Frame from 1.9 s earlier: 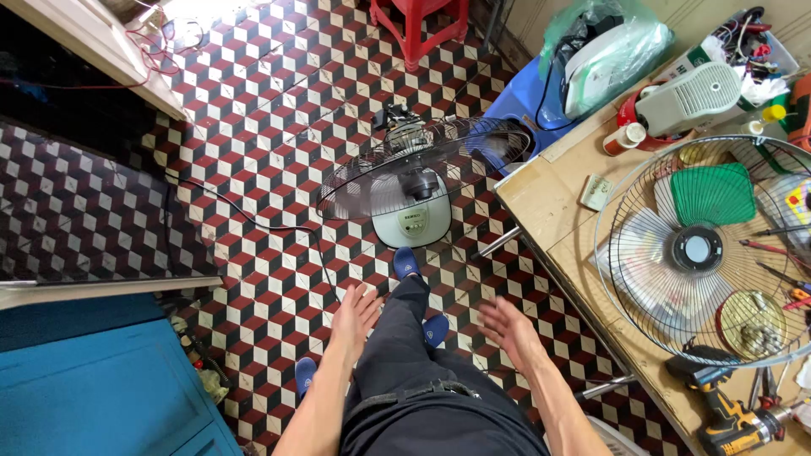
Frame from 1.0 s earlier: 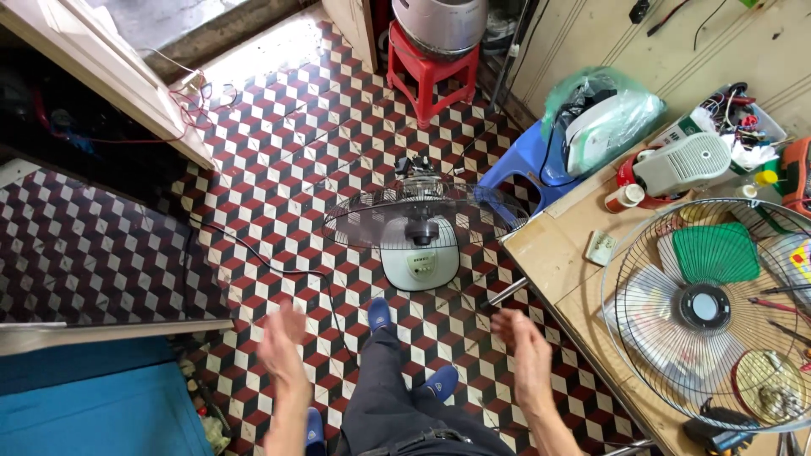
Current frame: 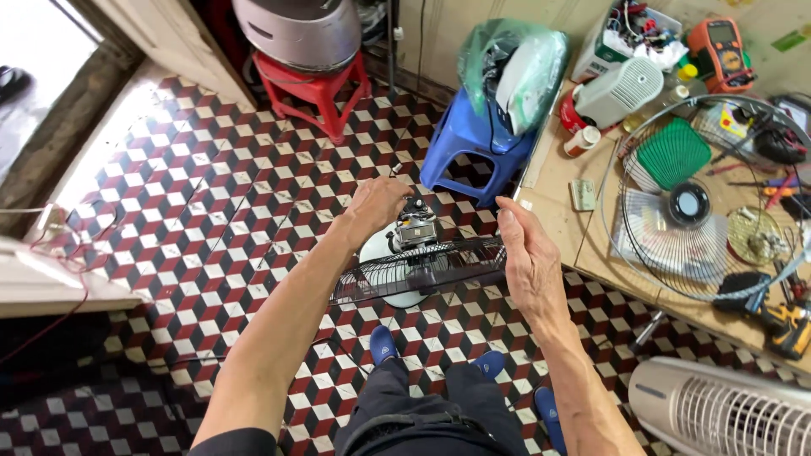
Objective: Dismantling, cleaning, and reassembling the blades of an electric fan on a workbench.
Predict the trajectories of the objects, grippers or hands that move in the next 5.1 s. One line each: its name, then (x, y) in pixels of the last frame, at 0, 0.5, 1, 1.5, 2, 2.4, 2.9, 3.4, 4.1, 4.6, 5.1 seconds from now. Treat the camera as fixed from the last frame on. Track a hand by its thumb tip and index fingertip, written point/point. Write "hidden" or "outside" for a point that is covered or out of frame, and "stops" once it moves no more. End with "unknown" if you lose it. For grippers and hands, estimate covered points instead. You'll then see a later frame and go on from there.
left hand: (405, 200)/(411, 193) (420, 202)/(431, 195) (345, 202)/(348, 189) (280, 206)/(302, 205) (260, 214)/(291, 208) (260, 220)/(291, 212) (263, 217)/(294, 209) (275, 221)/(304, 216) (282, 220)/(309, 215) (403, 216)/(406, 196) (410, 217)/(413, 208)
right hand: (506, 214)/(500, 203) (511, 227)/(507, 214) (520, 247)/(514, 237) (526, 274)/(515, 266) (526, 286)/(514, 279) (524, 287)/(512, 279) (523, 286)/(508, 279) (523, 280)/(509, 273) (520, 259)/(506, 250) (489, 221)/(485, 216) (483, 212)/(485, 205)

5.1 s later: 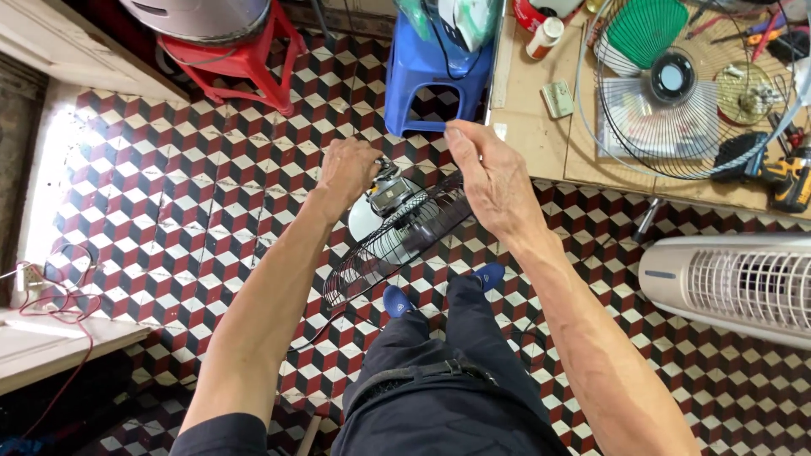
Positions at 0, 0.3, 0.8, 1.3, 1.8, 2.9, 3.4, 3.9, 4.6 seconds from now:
left hand: (379, 167)/(379, 157) (374, 168)/(375, 162) (369, 168)/(367, 163) (367, 169)/(362, 167) (365, 171)/(361, 162) (382, 347)/(366, 344) (483, 332)/(472, 323) (511, 326)/(496, 315) (515, 322)/(501, 313)
right hand: (455, 135)/(455, 127) (440, 147)/(439, 136) (414, 178)/(420, 158) (409, 178)/(417, 156) (426, 170)/(424, 155) (540, 236)/(533, 233) (559, 236)/(544, 245) (566, 245)/(548, 259) (574, 244)/(554, 254)

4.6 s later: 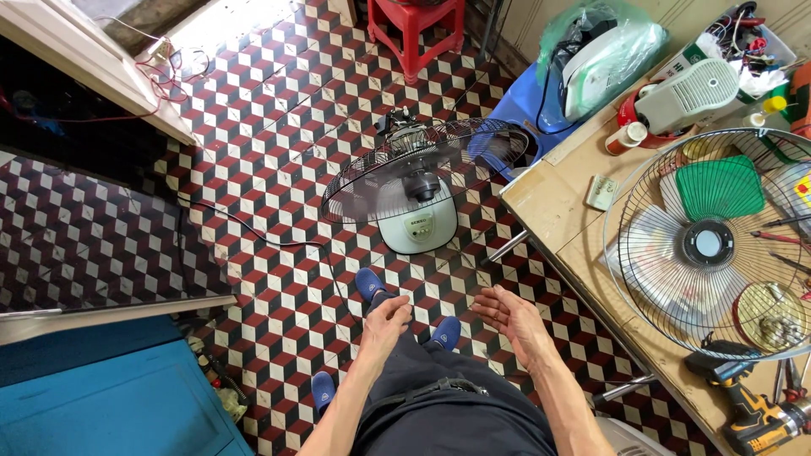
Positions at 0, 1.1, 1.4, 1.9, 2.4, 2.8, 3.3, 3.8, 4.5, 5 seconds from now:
left hand: (406, 306)/(407, 298) (385, 290)/(398, 291) (385, 289)/(399, 291) (393, 290)/(407, 292) (414, 294)/(429, 297) (416, 296)/(431, 299) (416, 301)/(432, 304) (427, 294)/(429, 285) (388, 252)/(413, 262) (380, 250)/(406, 261)
right hand: (500, 286)/(483, 291) (492, 289)/(478, 294) (490, 290)/(477, 294) (486, 294)/(472, 299) (483, 302)/(469, 306) (484, 307)/(472, 311) (479, 304)/(465, 310) (482, 294)/(467, 298) (468, 274)/(457, 277) (456, 267)/(447, 271)

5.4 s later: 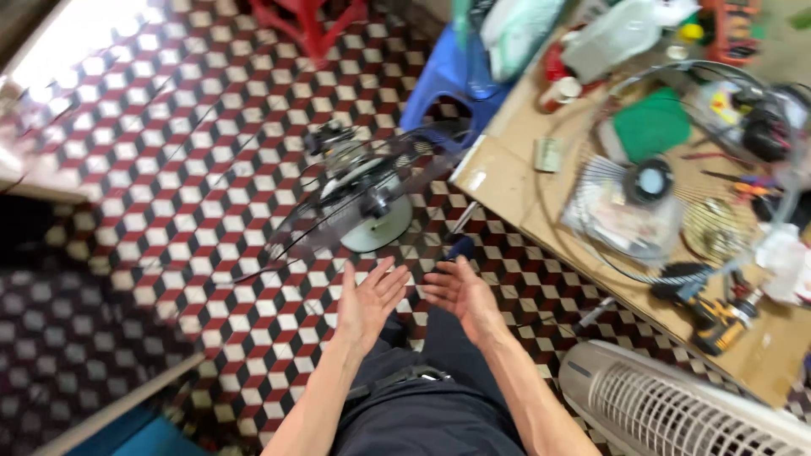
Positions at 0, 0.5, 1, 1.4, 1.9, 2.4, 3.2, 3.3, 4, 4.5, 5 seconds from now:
white tissue wipe: (781, 248) (781, 248) (781, 248) (781, 248) (776, 237) outside (558, 258) (567, 262) (468, 266) (486, 255) hidden
left hand: (350, 262)/(397, 259) (401, 252)/(439, 260) (470, 240)/(499, 259) (549, 240)/(565, 258) (576, 249)/(583, 257) (665, 240)/(657, 249) (537, 243)/(549, 256) (529, 249)/(538, 250) (456, 258)/(452, 247) (477, 277)/(500, 263) (479, 296)/(462, 273)
right hand: (466, 259)/(440, 266) (507, 275)/(481, 275) (581, 297)/(544, 289) (754, 318)/(730, 314) (742, 249)/(749, 248) (790, 249)/(783, 253) (621, 259)/(598, 250) (600, 263)/(575, 248) (488, 293)/(468, 270) (501, 250)/(486, 244) (476, 275)/(452, 277)

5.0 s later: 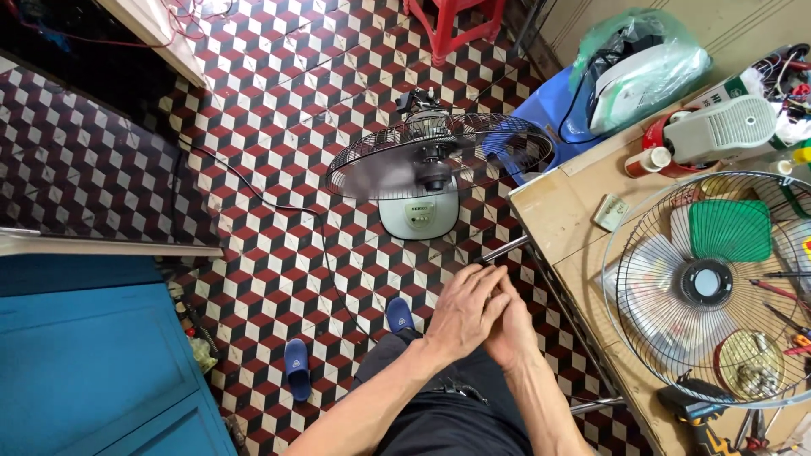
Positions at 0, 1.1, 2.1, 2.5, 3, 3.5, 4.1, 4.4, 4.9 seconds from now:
white tissue wipe: hidden hidden hidden hidden hidden hidden hidden (475, 286) (493, 292)
left hand: (501, 292)/(494, 266) (437, 261)/(467, 271) (477, 267)/(484, 266) (484, 240)/(488, 250) (486, 266)/(496, 255) (463, 257)/(485, 254) (495, 288)/(491, 278) (473, 293)/(472, 279) (487, 312)/(488, 279)
right hand: (506, 276)/(481, 270) (463, 297)/(462, 285) (505, 268)/(496, 249) (524, 274)/(487, 252) (499, 268)/(488, 245) (487, 279)/(480, 255) (499, 271)/(480, 261) (484, 293)/(476, 280) (496, 293)/(490, 281)

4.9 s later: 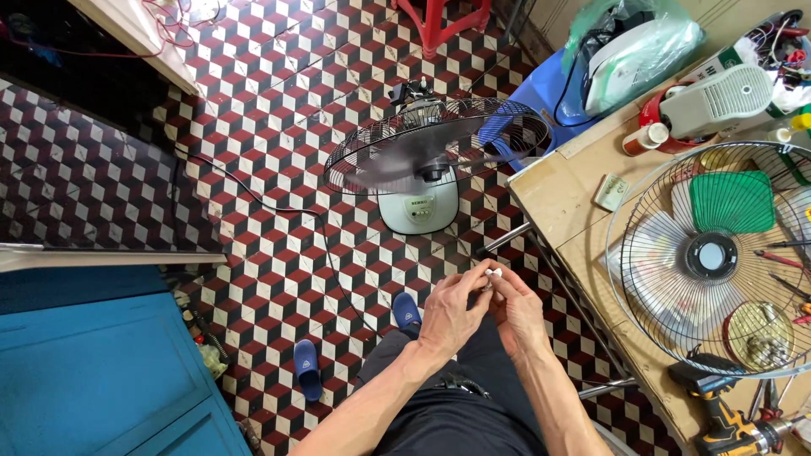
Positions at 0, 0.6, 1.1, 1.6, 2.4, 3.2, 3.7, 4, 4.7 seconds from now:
standing electric fan without front guard: (424, 155) (424, 155) (424, 155) (424, 155) (428, 147) (427, 134) stops
white tissue wipe: (493, 274) (507, 301) hidden hidden hidden hidden hidden hidden hidden
left hand: (487, 294)/(488, 261) (466, 279)/(463, 255) (382, 225)/(367, 215) (380, 205)/(353, 203) (379, 193)/(371, 195) (368, 193)/(361, 191) (361, 182)/(360, 180) (361, 188)/(365, 178) (374, 180)/(376, 174)
right hand: (496, 276)/(490, 265) (512, 290)/(501, 283) (496, 262)/(495, 265) (477, 204)/(481, 184) (439, 188)/(450, 186) (429, 180)/(442, 197) (423, 185)/(438, 199) (424, 186)/(435, 189) (423, 193)/(440, 201)

